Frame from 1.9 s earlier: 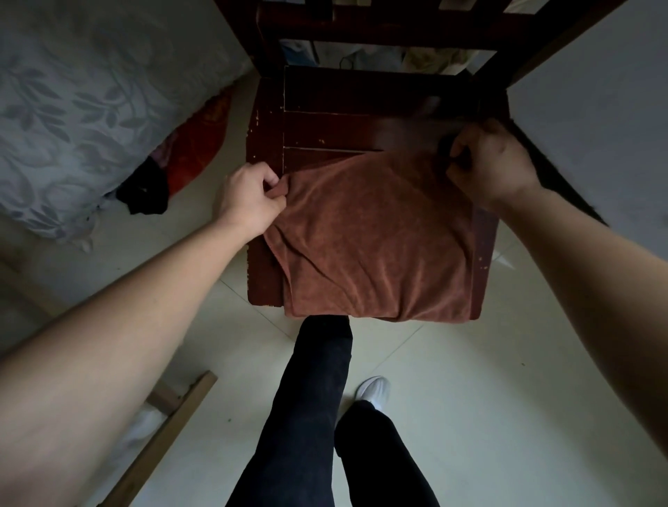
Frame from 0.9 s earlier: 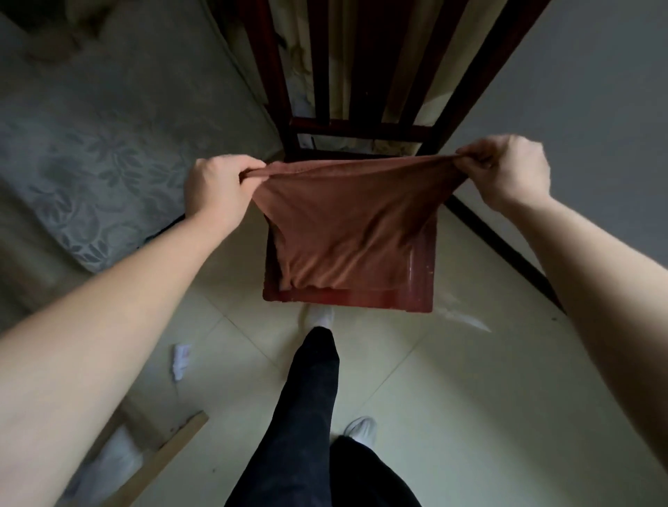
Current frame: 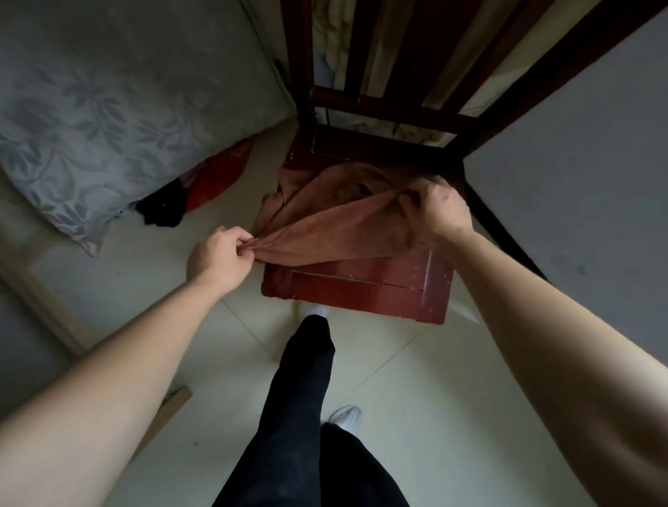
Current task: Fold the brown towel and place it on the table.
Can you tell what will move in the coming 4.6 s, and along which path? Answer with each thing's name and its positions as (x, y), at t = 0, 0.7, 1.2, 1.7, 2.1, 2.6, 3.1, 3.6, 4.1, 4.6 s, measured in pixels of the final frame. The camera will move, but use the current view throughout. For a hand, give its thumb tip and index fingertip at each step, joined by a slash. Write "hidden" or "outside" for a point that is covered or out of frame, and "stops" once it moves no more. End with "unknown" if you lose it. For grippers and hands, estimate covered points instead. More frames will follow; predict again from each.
brown towel: (336, 217) (295, 223) (324, 202) (410, 201) (448, 275) (406, 204) (392, 273) (405, 260) (403, 253) (362, 314)
left hand: (249, 252)/(256, 243) (244, 244)/(244, 234) (243, 223)/(242, 218) (253, 151)/(238, 134) (269, 203)/(263, 191) (225, 81)/(236, 61) (231, 166)/(242, 150) (248, 187)/(256, 183) (248, 268)/(250, 265) (279, 358)/(291, 354)
right hand: (401, 195)/(403, 188) (288, 170)/(253, 158) (366, 155)/(374, 147) (604, 188)/(627, 174) outside (661, 157)/(660, 145) (619, 219)/(619, 197) (605, 240)/(600, 221) (550, 304)/(561, 294) (445, 373)/(438, 363)

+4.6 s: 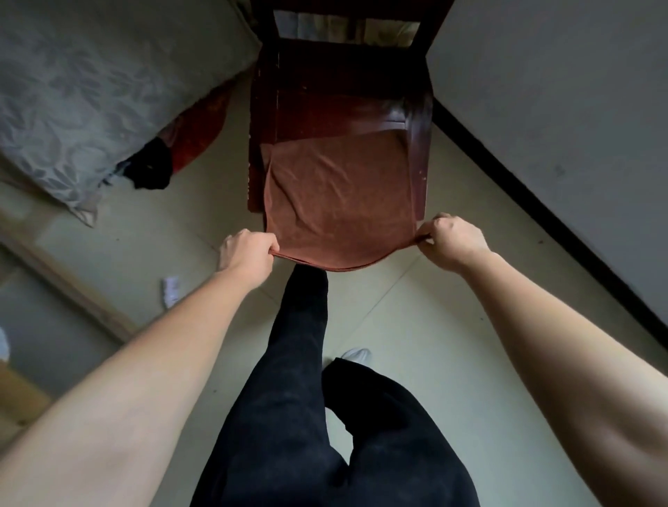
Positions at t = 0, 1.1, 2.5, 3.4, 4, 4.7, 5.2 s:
brown towel: (339, 199) (329, 162) (351, 178) (338, 162) (347, 163) (348, 136) (314, 139)
left hand: (268, 250)/(279, 247) (253, 135)/(261, 111) (279, 165)/(278, 155) (275, 129)/(270, 124) (339, 199)/(339, 137) (305, 127)/(292, 102) (242, 131)/(255, 139)
right hand: (421, 241)/(416, 238) (392, 135)/(391, 110) (413, 138)/(409, 128) (398, 123)/(406, 115) (394, 164)/(403, 168) (383, 114)/(396, 97) (274, 158)/(279, 142)

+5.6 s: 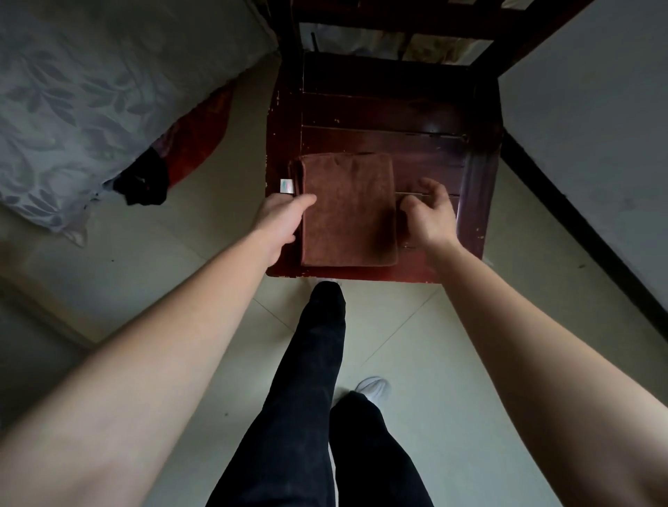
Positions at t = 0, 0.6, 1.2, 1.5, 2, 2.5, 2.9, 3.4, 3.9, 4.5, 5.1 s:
brown towel: (348, 209) (362, 222) (585, 386) hidden hidden hidden hidden outside outside outside outside
left hand: (314, 197)/(309, 202) (333, 217)/(332, 207) (524, 365)/(546, 299) unknown
right hand: (406, 200)/(420, 177) (394, 246)/(381, 208) (664, 435)/outside unknown

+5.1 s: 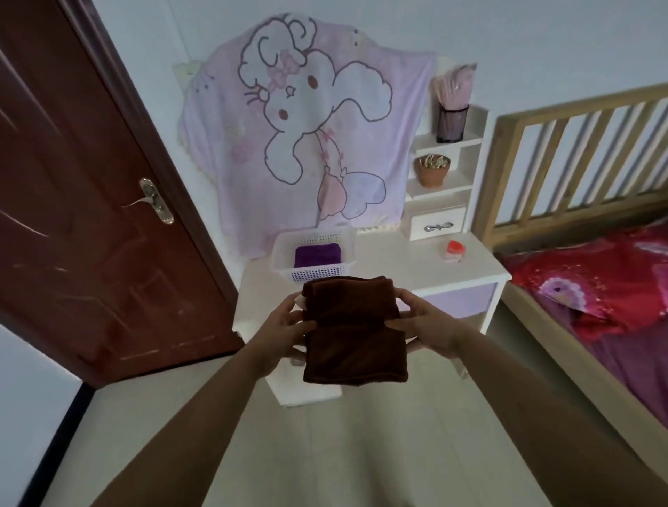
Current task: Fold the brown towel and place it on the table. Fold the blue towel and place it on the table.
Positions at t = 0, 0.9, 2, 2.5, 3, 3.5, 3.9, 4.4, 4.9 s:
brown towel: (354, 330) (314, 240) (316, 260) (314, 262) (314, 262) (314, 262) hidden hidden hidden
left hand: (316, 323)/(317, 297) (297, 235)/(298, 229) (304, 276)/(307, 248) (301, 249)/(304, 227) (267, 207)/(247, 200) (132, 391)/(32, 417) unknown
right hand: (388, 326)/(379, 293) (334, 238)/(333, 229) (323, 273)/(325, 248) (325, 237)/(329, 220) (304, 207)/(300, 189) (174, 355)/(134, 328) unknown

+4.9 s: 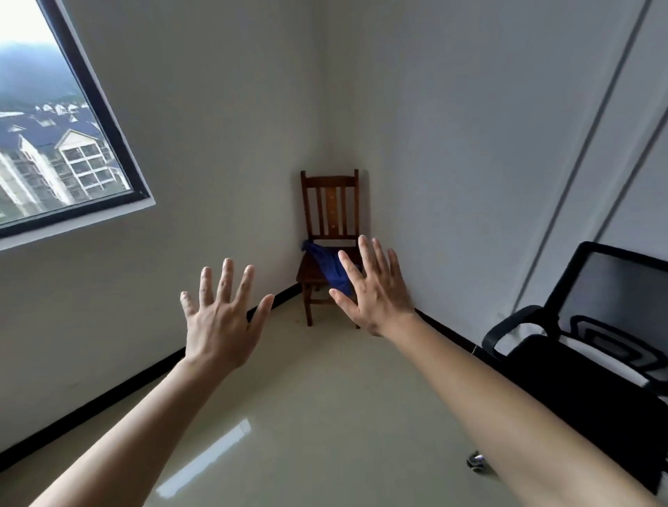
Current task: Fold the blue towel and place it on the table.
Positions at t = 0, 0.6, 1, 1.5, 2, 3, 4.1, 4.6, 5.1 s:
blue towel: (331, 266) (331, 266) (331, 266) (331, 266) (331, 266) (320, 266) (306, 211) (300, 216) (312, 201)
left hand: (269, 296)/(248, 266) (269, 206)/(261, 194) (301, 193)/(297, 186) (321, 218)/(315, 222) (329, 276)/(323, 284) (316, 276)/(311, 280) (282, 195)/(282, 194) (269, 171)/(272, 170) (282, 157)/(283, 155)
right hand: (333, 287)/(346, 249) (307, 213)/(316, 197) (334, 197)/(342, 186) (348, 215)/(353, 212) (353, 266)/(355, 262) (347, 267)/(347, 269) (334, 184)/(334, 181) (336, 170)/(336, 170) (344, 156)/(342, 155)

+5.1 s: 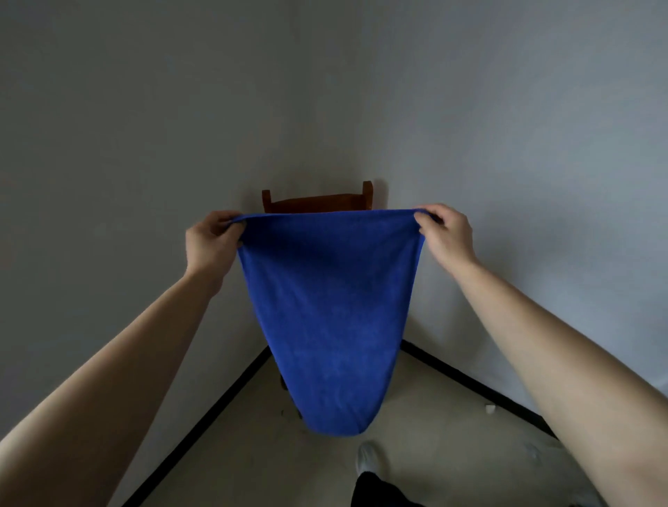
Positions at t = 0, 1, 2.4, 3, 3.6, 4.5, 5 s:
blue towel: (330, 314) (337, 288) (332, 316) (325, 328) (322, 324) (325, 327) (328, 333)
left hand: (241, 224)/(243, 217) (269, 294)/(273, 299) (278, 326)/(279, 328) (278, 310)/(276, 311) (285, 321)/(279, 322) (309, 404)/(301, 382) (297, 400)/(300, 387)
right hand: (417, 214)/(411, 211) (412, 282)/(410, 291) (367, 303)/(366, 302) (356, 293)/(357, 293) (351, 310)/(356, 298) (377, 370)/(373, 365) (378, 370)/(375, 366)

